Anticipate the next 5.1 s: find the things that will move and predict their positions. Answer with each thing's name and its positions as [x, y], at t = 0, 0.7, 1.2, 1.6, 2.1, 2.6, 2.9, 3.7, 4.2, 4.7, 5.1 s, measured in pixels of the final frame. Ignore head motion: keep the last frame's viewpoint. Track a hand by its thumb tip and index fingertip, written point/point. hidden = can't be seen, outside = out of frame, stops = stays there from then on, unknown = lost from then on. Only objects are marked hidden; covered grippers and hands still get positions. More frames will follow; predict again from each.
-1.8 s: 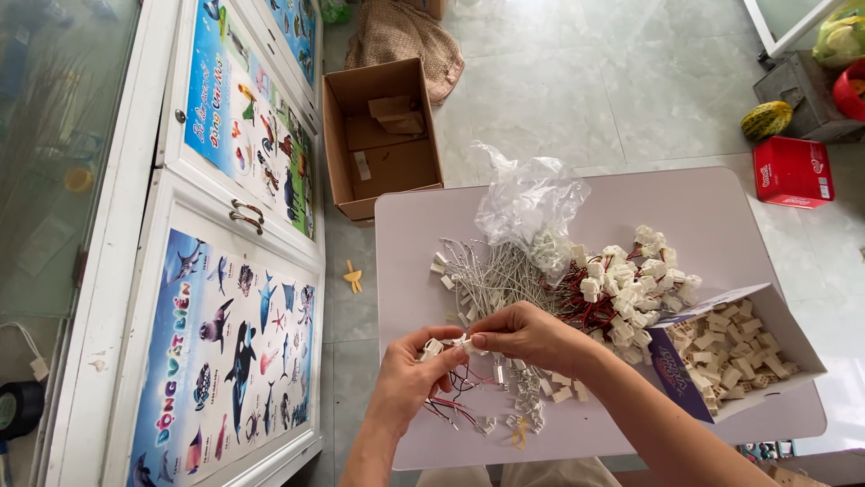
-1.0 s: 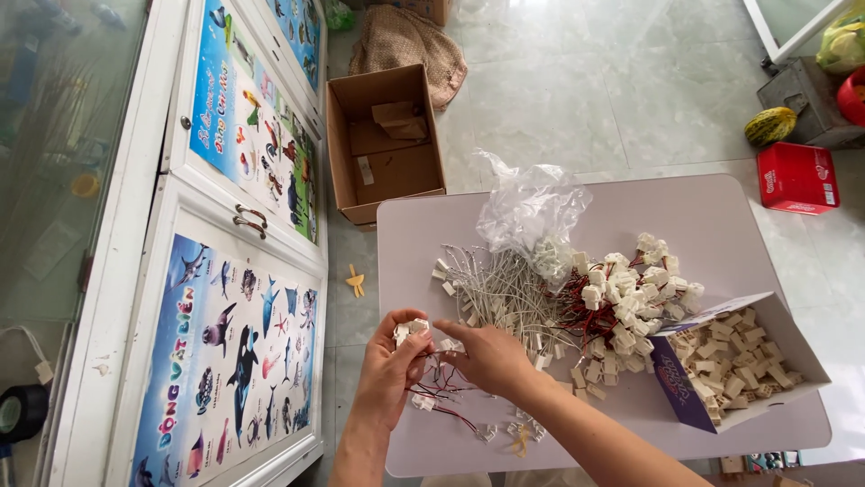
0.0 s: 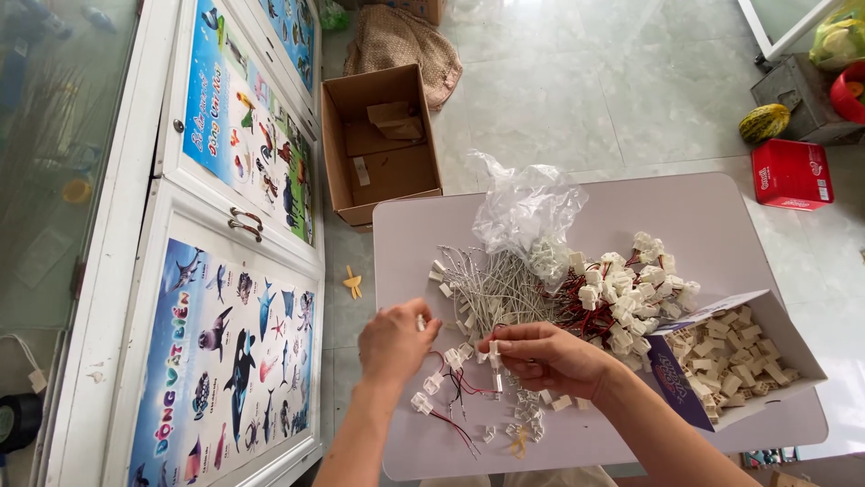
white connector with red and black wires: [495, 352] [531, 353] [557, 354] [526, 359] [527, 352] [521, 355] [517, 359] [499, 361] [514, 357] [426, 304] [399, 303]
bunch of white wired connectors: [420, 322] [626, 273] hidden hidden hidden hidden hidden hidden hidden hidden hidden
handful of small cream plastic caps: hidden hidden hidden hidden hidden hidden hidden hidden hidden [539, 360] [519, 373]
left hand: [444, 322]/[426, 325] [662, 274]/[617, 261] [552, 268]/[551, 258] [451, 330]/[448, 324] [516, 352]/[513, 349] [513, 360]/[508, 357] [507, 365]/[503, 359] [486, 364]/[486, 362] [507, 361]/[513, 360] [425, 329]/[423, 333] [491, 372]/[493, 357]
right hand: [504, 346]/[482, 352] [538, 385]/[534, 391] [552, 358]/[541, 366] [537, 347]/[531, 354] [542, 336]/[532, 348] [534, 337]/[515, 349] [530, 339]/[510, 352] [505, 349]/[493, 349] [524, 338]/[506, 348] [537, 317]/[507, 327] [528, 338]/[491, 337]

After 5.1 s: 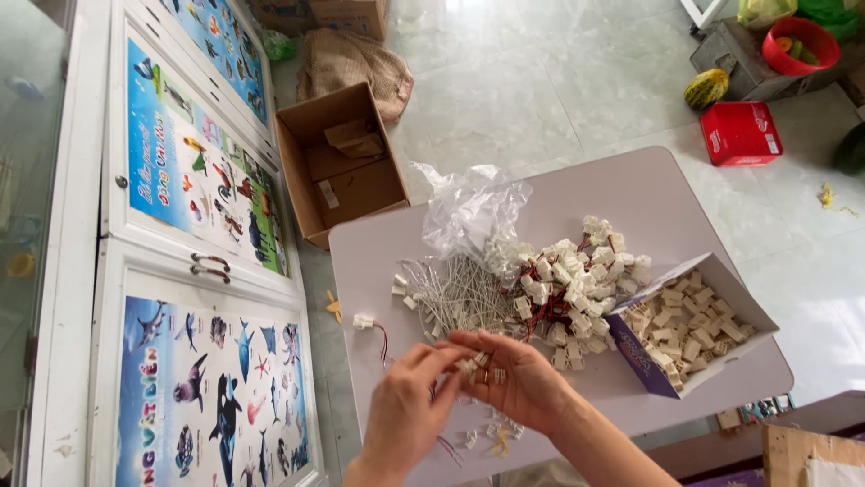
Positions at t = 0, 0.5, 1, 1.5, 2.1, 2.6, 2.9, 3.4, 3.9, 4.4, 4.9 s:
white connector with red and black wires: [427, 365] [423, 367] [427, 377] [480, 358] [477, 356] [418, 316] [388, 301] stops
white connector with red and black wires: [419, 394] [419, 394] [419, 394] [419, 394] [419, 394] [419, 394] [419, 394] [419, 394] [436, 371] [454, 348] [447, 345]
left hand: [452, 372]/[453, 357] [399, 372]/[404, 361] [420, 389]/[419, 377] [469, 366]/[468, 358] [468, 357]/[465, 353] [416, 329]/[416, 337] [424, 326]/[414, 314] [409, 356]/[415, 349] [383, 377]/[390, 366] [433, 383]/[437, 375] [437, 368]/[444, 363]
right hand: [486, 331]/[451, 337] [421, 365]/[430, 362] [437, 373]/[448, 355] [483, 338]/[477, 350] [486, 336]/[478, 347] [475, 333]/[461, 336] [494, 324]/[465, 330] [433, 351]/[423, 355] [431, 413]/[438, 401] [465, 349]/[461, 356] [465, 341]/[465, 353]

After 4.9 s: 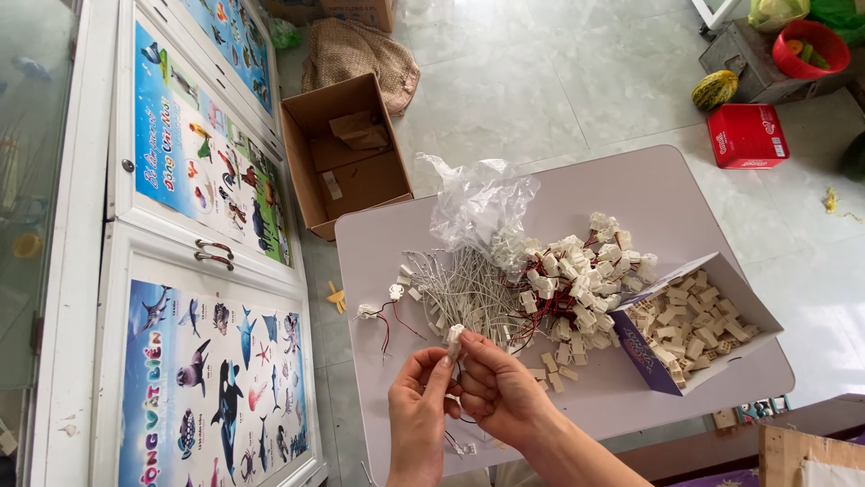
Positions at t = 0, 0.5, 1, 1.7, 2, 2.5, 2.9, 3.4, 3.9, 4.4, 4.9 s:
white connector with red and black wires: [456, 337] [463, 346] [463, 348] [462, 352] [460, 352] [459, 353] [454, 355] [457, 348] [454, 343] [455, 345] [447, 342]
left hand: [445, 359]/[452, 355] [443, 358]/[447, 357] [442, 358]/[446, 358] [443, 363]/[446, 360] [437, 363]/[441, 359] [437, 367]/[443, 363] [430, 364]/[439, 364] [437, 357]/[444, 360] [429, 352]/[436, 358] [434, 353]/[432, 346] [425, 351]/[426, 346]
right hand: [473, 334]/[473, 346] [479, 338]/[481, 361] [479, 343]/[473, 363] [477, 351]/[472, 371] [474, 352]/[465, 368] [473, 352]/[466, 371] [466, 353]/[453, 368] [472, 347]/[467, 369] [471, 344]/[464, 363] [471, 344]/[461, 365] [460, 344]/[446, 358]

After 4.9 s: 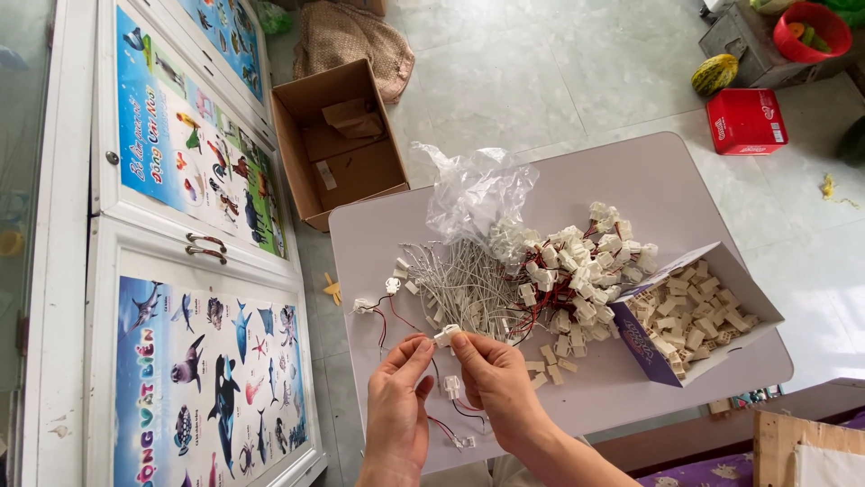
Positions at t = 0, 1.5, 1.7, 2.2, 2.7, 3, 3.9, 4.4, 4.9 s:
white connector with red and black wires: [447, 335] [489, 327] [489, 334] [484, 338] [485, 347] [485, 341] [516, 302] [482, 330] [485, 333]
left hand: [425, 344]/[425, 339] [389, 356]/[406, 349] [389, 363]/[404, 360] [446, 390]/[434, 379] [470, 381]/[462, 381] [492, 384]/[474, 365] [454, 375]/[447, 375] [461, 383]/[453, 388] [460, 396]/[453, 393]
right hand: [460, 337]/[446, 351] [504, 321]/[482, 340] [501, 327]/[486, 353] [500, 327]/[485, 358] [498, 333]/[490, 366] [501, 330]/[492, 357] [527, 306]/[515, 332] [504, 321]/[496, 352] [508, 323]/[495, 353]

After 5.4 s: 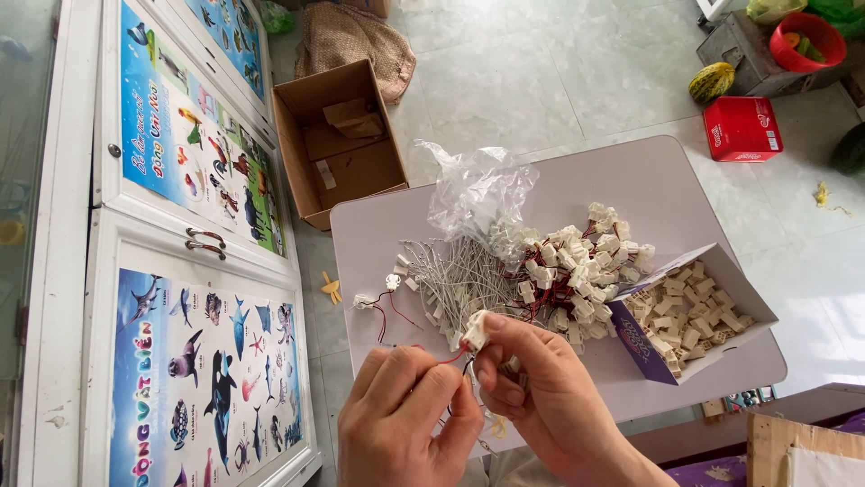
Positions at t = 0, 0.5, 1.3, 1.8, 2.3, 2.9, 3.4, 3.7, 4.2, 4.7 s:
left hand: [460, 384]/[452, 383] [461, 375]/[450, 368] [451, 369]/[442, 373] [479, 395]/[472, 383] [434, 352]/[423, 355] [440, 360]/[430, 349] [440, 362]/[435, 358] [462, 384]/[456, 371] [465, 376]/[455, 352] [440, 364]/[431, 343]
right hand: [500, 320]/[496, 350] [498, 317]/[492, 351] [494, 335]/[471, 331] [483, 336]/[466, 325] [492, 326]/[471, 348] [489, 337]/[471, 347] [482, 341]/[472, 361] [494, 324]/[464, 333] [494, 335]/[470, 343] [486, 337]/[468, 348]

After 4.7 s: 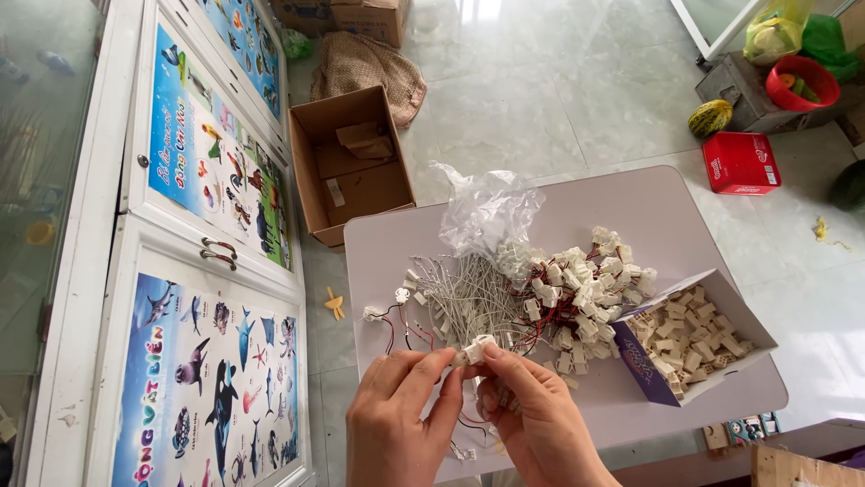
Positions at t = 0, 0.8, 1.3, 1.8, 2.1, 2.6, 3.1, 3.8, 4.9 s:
white connector with red and black wires: [477, 349] [423, 342] [413, 352] stops
white connector with red and black wires: hidden [407, 409] [401, 411] [395, 414] [418, 375] [441, 372] [438, 372] [412, 327] [412, 327]
handful of small cream plastic caps: hidden hidden [468, 406] hidden hidden hidden hidden [484, 388] hidden
left hand: [453, 373]/[446, 352] [416, 351]/[411, 346] [446, 403]/[451, 389] [377, 420]/[377, 417] [403, 422]/[396, 411] [429, 388]/[416, 378] [429, 384]/[413, 378] [426, 361]/[422, 347] [423, 404]/[426, 399]
right hand: [497, 349]/[479, 360] [472, 359]/[453, 369] [474, 349]/[443, 369] [393, 427]/[413, 395] [420, 383]/[425, 371] [455, 361]/[448, 365] [450, 362]/[443, 366] [469, 335]/[448, 358] [450, 398]/[459, 376]

